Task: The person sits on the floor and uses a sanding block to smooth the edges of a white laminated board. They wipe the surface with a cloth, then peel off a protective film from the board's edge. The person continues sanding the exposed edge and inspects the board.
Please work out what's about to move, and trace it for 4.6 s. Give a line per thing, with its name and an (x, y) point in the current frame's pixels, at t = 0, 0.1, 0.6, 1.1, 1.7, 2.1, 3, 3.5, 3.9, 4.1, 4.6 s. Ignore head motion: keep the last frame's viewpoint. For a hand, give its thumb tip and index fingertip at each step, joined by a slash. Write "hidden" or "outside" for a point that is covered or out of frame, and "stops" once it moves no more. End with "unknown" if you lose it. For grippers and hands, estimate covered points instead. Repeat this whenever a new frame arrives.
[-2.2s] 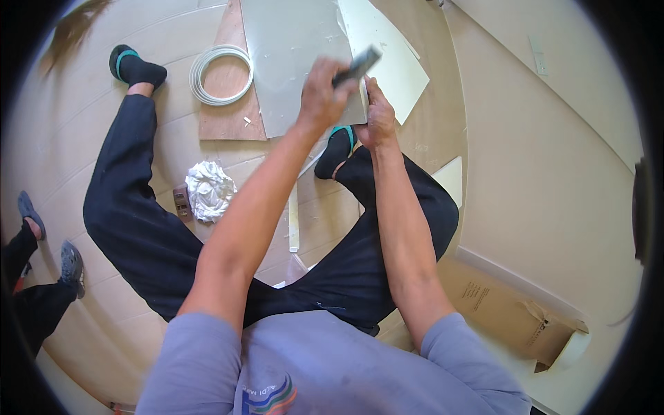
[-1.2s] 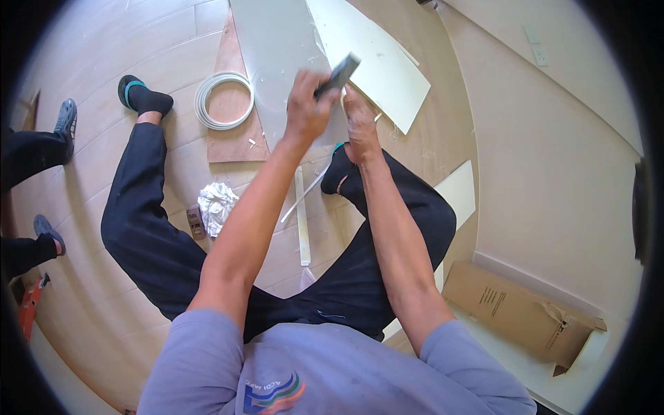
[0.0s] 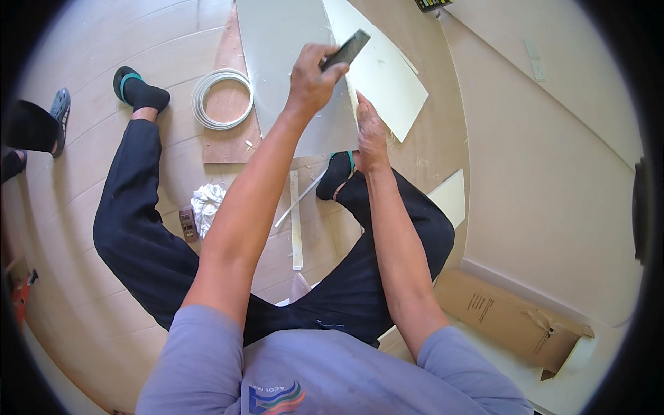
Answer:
dark sanding block: (345, 52) (351, 45) (355, 51) (361, 55) (366, 65) (358, 69) (353, 139) (351, 148) (359, 107) (354, 142) (347, 132)
white laminated board: (282, 64) (281, 59) (284, 58) (286, 59) (285, 63) (285, 65) (302, 78) (299, 82) (292, 86) (300, 88) (299, 80)
left hand: (343, 71)/(337, 53) (349, 61)/(342, 45) (351, 66)/(347, 49) (359, 69)/(354, 50) (360, 79)/(358, 60) (353, 84)/(350, 64) (348, 152)/(346, 135) (347, 162)/(345, 142) (356, 127)/(352, 106) (349, 154)/(345, 133) (347, 141)/(341, 123)

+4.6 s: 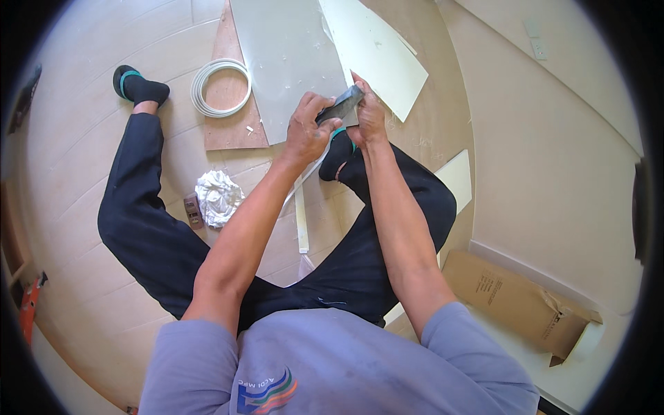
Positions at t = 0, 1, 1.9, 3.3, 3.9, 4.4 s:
dark sanding block: (340, 107) (342, 115) (334, 126) (333, 43) (357, 97) (366, 121)
white laminated board: (289, 60) (288, 63) (291, 66) (277, 52) (294, 67) (299, 71)
left hand: (340, 115)/(334, 98) (339, 131)/(335, 110) (334, 141)/(327, 120) (337, 60)/(327, 43) (354, 113)/(351, 92) (359, 133)/(359, 115)

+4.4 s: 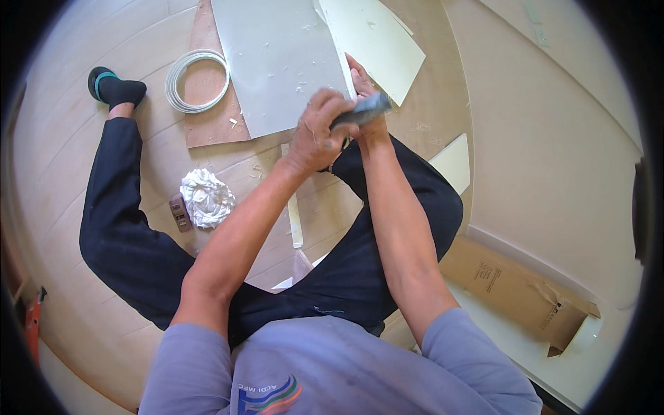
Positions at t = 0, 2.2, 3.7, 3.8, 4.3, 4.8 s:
dark sanding block: (361, 112) (231, 116) (326, 121) (312, 89) (286, 48) (297, 43)
white laminated board: (282, 58) (265, 74) (264, 66) (258, 57) (250, 22) (252, 13)
left hand: (352, 125)/(352, 105) (233, 106)/(225, 98) (331, 131)/(316, 112) (318, 100)/(302, 81) (298, 55)/(282, 45) (297, 59)/(289, 43)
right hand: (354, 68)/(338, 56) (310, 106)/(323, 59) (328, 71)/(305, 64) (323, 71)/(301, 65) (318, 62)/(293, 56) (305, 64)/(285, 58)

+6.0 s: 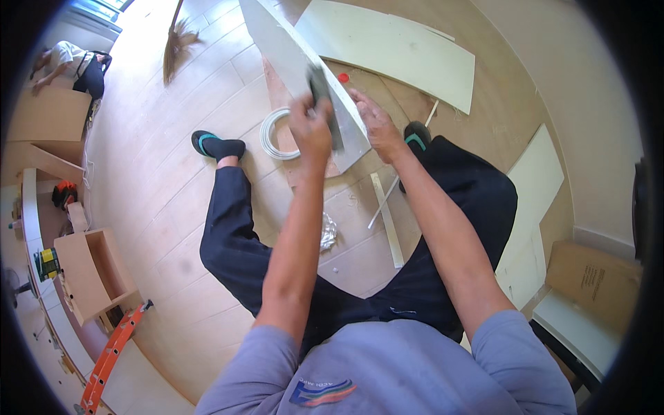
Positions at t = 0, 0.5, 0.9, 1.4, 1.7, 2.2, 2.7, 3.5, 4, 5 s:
dark sanding block: (324, 104) (332, 104) (366, 139) (340, 100) (365, 130) (353, 114) (343, 115) (360, 117) (366, 147) (325, 160)
white laminated board: (297, 67) (299, 63) (302, 83) (294, 94) (312, 105) (312, 101) (304, 93) (314, 107) (321, 111) (314, 116)
left hand: (330, 107)/(317, 99) (336, 104)/(328, 96) (361, 142)/(351, 131) (342, 97)/(330, 90) (367, 136)/(354, 126) (356, 123)/(343, 115) (349, 116)/(335, 108) (366, 134)/(354, 122) (370, 157)/(357, 142) (326, 156)/(318, 150)
right hand: (359, 101)/(349, 94) (358, 105)/(345, 98) (364, 103)/(349, 99) (365, 103)/(351, 95) (367, 108)/(352, 97) (362, 104)/(349, 98) (362, 103)/(347, 98) (362, 111)/(347, 102) (364, 109)/(349, 100) (360, 145)/(362, 112)

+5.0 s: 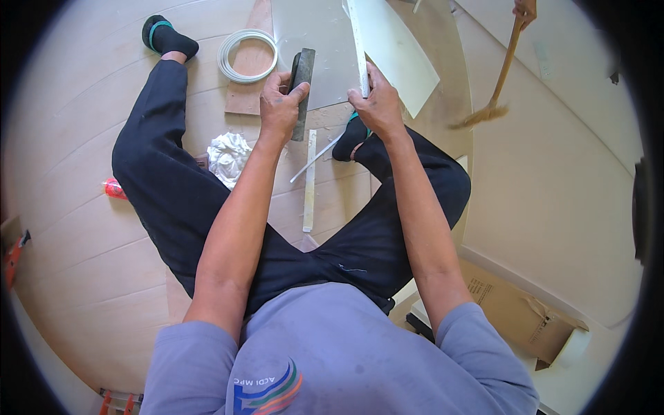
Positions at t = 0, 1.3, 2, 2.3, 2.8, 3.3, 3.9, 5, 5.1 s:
dark sanding block: (302, 89) (349, 70) (339, 49) (351, 91) (361, 65) (355, 52) (318, 82) (328, 84) (327, 86)
white laminated board: (321, 44) (312, 27) (324, 15) (330, 31) (334, 23) (332, 14) (328, 11) (336, 13) (334, 13)
left hand: (307, 85)/(298, 77) (347, 78)/(337, 63) (346, 51)/(336, 42) (352, 90)/(343, 76) (360, 73)/(357, 60) (357, 56)/(351, 45) (306, 62)/(325, 62) (321, 68)/(329, 64) (322, 70)/(329, 66)
right hand: (351, 90)/(365, 65) (358, 41)/(347, 32) (362, 37)/(344, 28) (365, 39)/(348, 29) (357, 44)/(344, 33) (362, 42)/(349, 33) (349, 47)/(350, 36) (332, 86)/(351, 37) (332, 86)/(348, 39)

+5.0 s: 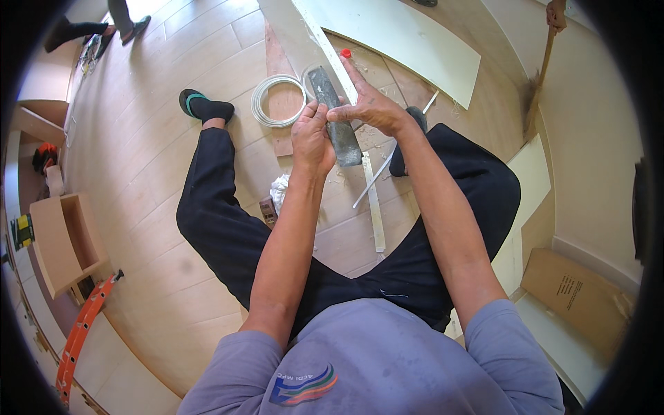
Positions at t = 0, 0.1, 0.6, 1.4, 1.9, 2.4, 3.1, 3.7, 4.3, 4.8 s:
dark sanding block: (335, 116) (335, 118) (350, 78) (362, 59) (372, 56) (371, 55) (387, 120) (344, 107) (375, 80) (387, 98)
white laminated board: (306, 48) (305, 48) (309, 53) (314, 56) (317, 63) (317, 69) (334, 82) (330, 79) (324, 87) (330, 84)
left hand: (321, 104)/(329, 96) (323, 105)/(330, 98) (352, 90)/(343, 78) (367, 85)/(358, 73) (370, 77)/(363, 68) (372, 74)/(362, 62) (378, 124)/(371, 114) (345, 107)/(336, 96) (381, 97)/(371, 84) (386, 112)/(377, 100)
right hand: (329, 121)/(340, 59) (329, 121)/(339, 62) (373, 69)/(355, 64) (379, 69)/(362, 63) (385, 67)/(368, 60) (383, 70)/(367, 61) (386, 68)/(368, 60) (392, 110)/(388, 73) (391, 122)/(385, 81) (388, 122)/(379, 81)

